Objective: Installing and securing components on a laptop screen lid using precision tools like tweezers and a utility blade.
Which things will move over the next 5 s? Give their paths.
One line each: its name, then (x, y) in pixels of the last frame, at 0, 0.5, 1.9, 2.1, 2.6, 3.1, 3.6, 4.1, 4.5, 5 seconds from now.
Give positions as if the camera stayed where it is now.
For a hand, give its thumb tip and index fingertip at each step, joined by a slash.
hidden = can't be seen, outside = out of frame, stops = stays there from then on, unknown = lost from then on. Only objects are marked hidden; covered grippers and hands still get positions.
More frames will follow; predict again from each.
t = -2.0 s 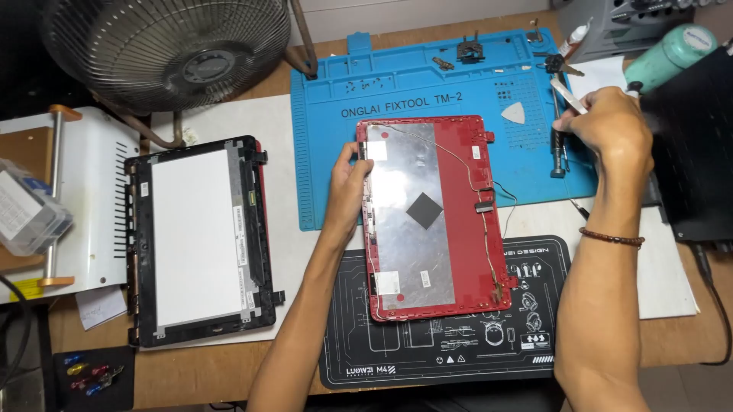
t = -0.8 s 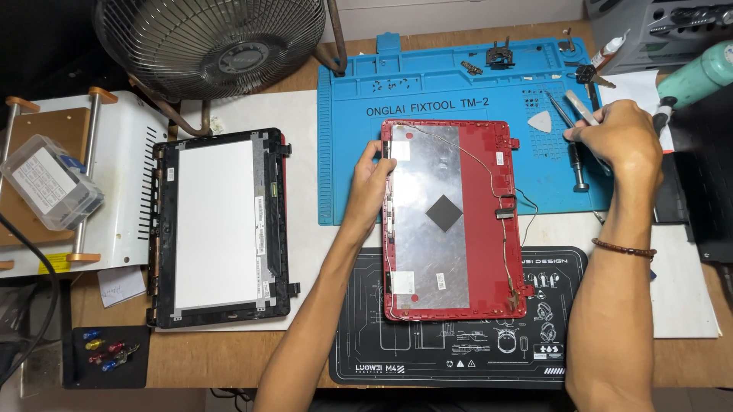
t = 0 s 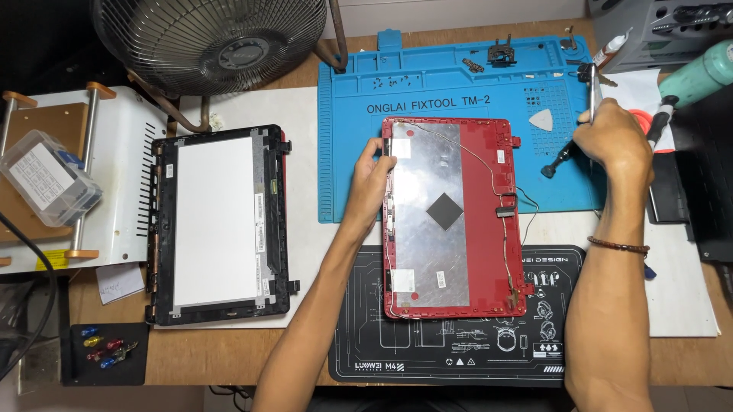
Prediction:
silver tweezers: (594, 96) (593, 94) (435, 102) (442, 102) (621, 78) (590, 94) (578, 91) (598, 91) (627, 107) (616, 108)
thin metal spudger: (593, 114) (585, 113) (414, 124) (402, 123) (409, 116) (411, 119) (412, 118) (414, 120) (420, 119) (422, 122)
black and silver precision screwdriver: (561, 156) (550, 142) (550, 142) (550, 142) (550, 142) (548, 141) (552, 143) (576, 153) (610, 167) (605, 168)
left hand: (394, 159)/(399, 153) (392, 158)/(397, 143) (410, 158)/(407, 184) (400, 155)/(397, 183) (401, 156)/(407, 181) stops
right hand: (593, 132)/(588, 123) (569, 119)/(574, 109) (411, 132)/(416, 126) (423, 134)/(423, 129) (598, 106)/(594, 99) (565, 119)/(570, 113) (557, 115)/(563, 115) (577, 117)/(576, 111) (610, 129)/(611, 130) (599, 123)/(608, 138)

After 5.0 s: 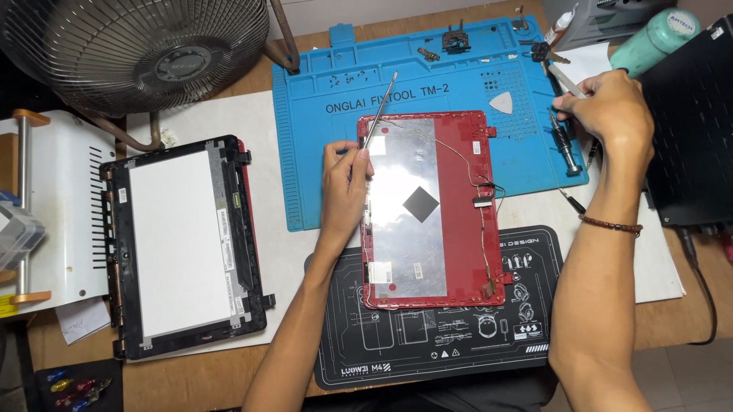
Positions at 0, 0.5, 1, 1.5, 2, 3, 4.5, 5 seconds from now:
silver tweezers: (569, 84) (512, 63) (431, 91) (412, 79) (522, 85) (500, 54) (399, 106) (403, 106)
thin metal spudger: (377, 118) (376, 119) (376, 120) (395, 104) (513, 123) (491, 148) stops
left hand: (360, 152)/(373, 176) (356, 151)/(369, 175) (356, 150)/(366, 174) (376, 157)/(376, 161) (369, 164)/(365, 137) (337, 160)/(332, 122) (360, 164)/(345, 133) (377, 188)/(372, 165)
right hand: (555, 100)/(565, 115) (496, 79)/(503, 99) (413, 116)/(416, 114) (390, 95)/(394, 102) (512, 100)/(513, 118) (501, 73)/(489, 69) (382, 106)/(390, 102) (384, 108)/(390, 104)

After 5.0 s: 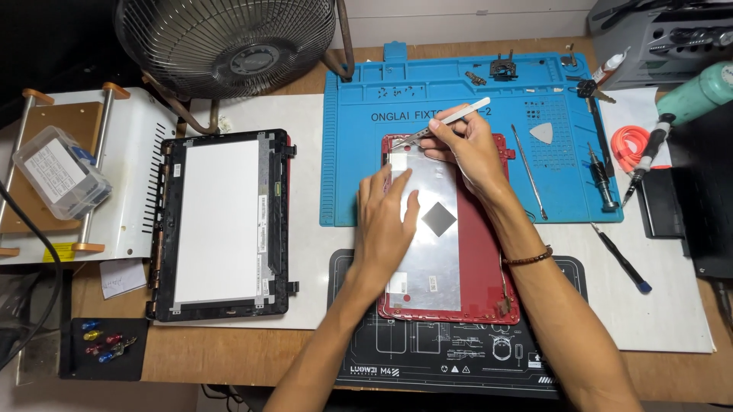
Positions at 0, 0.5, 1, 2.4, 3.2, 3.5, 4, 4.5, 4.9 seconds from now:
silver tweezers: (448, 120) (448, 119) (449, 118) (449, 119) (481, 99) (480, 95) (486, 96) (497, 88) (515, 87)
right hand: (430, 120)/(435, 117) (432, 119)/(438, 116) (432, 120)/(439, 117) (432, 120)/(438, 117) (480, 91)/(465, 117) (484, 109)/(486, 135) (487, 109)/(492, 130) (502, 102)/(502, 128) (517, 101)/(512, 128)

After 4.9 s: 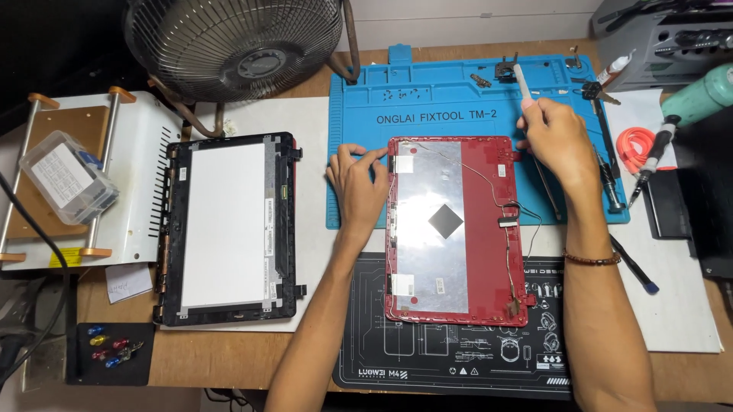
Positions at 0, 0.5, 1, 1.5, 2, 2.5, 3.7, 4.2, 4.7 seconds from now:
silver tweezers: (523, 90) (523, 88) (517, 88) (520, 87) (521, 82) (481, 111) (448, 122) (448, 122) (442, 123)
left hand: (374, 164)/(385, 155) (374, 166)/(385, 156) (373, 165)/(387, 151) (386, 157)/(388, 134) (382, 156)/(381, 129) (384, 161)/(381, 132) (391, 165)/(382, 130) (393, 167)/(384, 129) (385, 166)/(385, 129)
right hand: (525, 104)/(520, 132) (526, 101)/(515, 126) (520, 101)/(513, 130) (524, 100)/(515, 128) (524, 95)/(512, 121) (479, 96)/(466, 115) (439, 123)/(444, 114) (438, 123)/(444, 112) (430, 124)/(438, 116)

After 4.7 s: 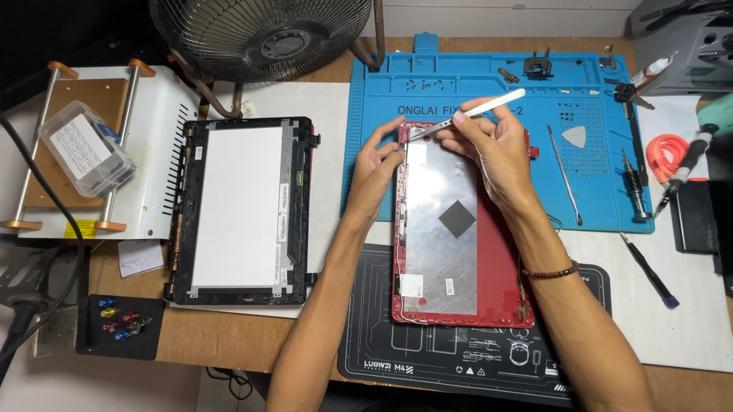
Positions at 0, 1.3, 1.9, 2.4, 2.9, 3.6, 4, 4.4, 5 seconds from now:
silver tweezers: (467, 114) (465, 117) (465, 118) (464, 120) (462, 120) (459, 121) (469, 117) (498, 101) (485, 107)
right hand: (455, 114)/(463, 106) (449, 118)/(456, 110) (452, 118)/(459, 110) (450, 121)/(456, 114) (449, 124)/(456, 115) (448, 122)/(453, 114) (457, 116)/(464, 109) (480, 101)/(486, 95) (464, 114)/(469, 102)

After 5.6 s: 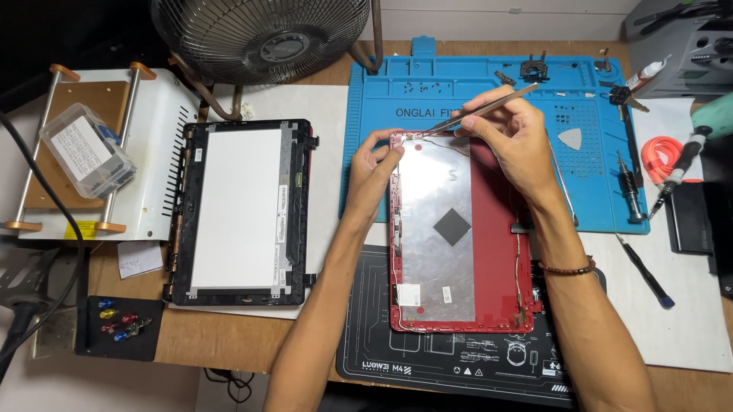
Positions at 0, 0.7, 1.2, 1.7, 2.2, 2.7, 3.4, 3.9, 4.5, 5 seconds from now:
silver tweezers: (481, 110) (471, 114) (463, 118) (457, 121) (456, 121) (456, 120) (457, 121) (455, 123) (457, 121) (463, 118)
left hand: (401, 150)/(400, 131) (403, 151)/(404, 129) (402, 149)/(404, 132) (394, 151)/(401, 141) (386, 146)/(402, 140) (389, 151)/(404, 141) (399, 155)/(404, 142) (395, 153)/(405, 142) (392, 151)/(405, 140) (390, 151)/(398, 147)
right hand: (459, 116)/(463, 105) (451, 118)/(454, 109) (443, 122)/(447, 112) (437, 125)/(439, 116) (434, 128)/(438, 118) (434, 127)/(438, 117) (434, 129)/(437, 120) (434, 127)/(437, 118) stops

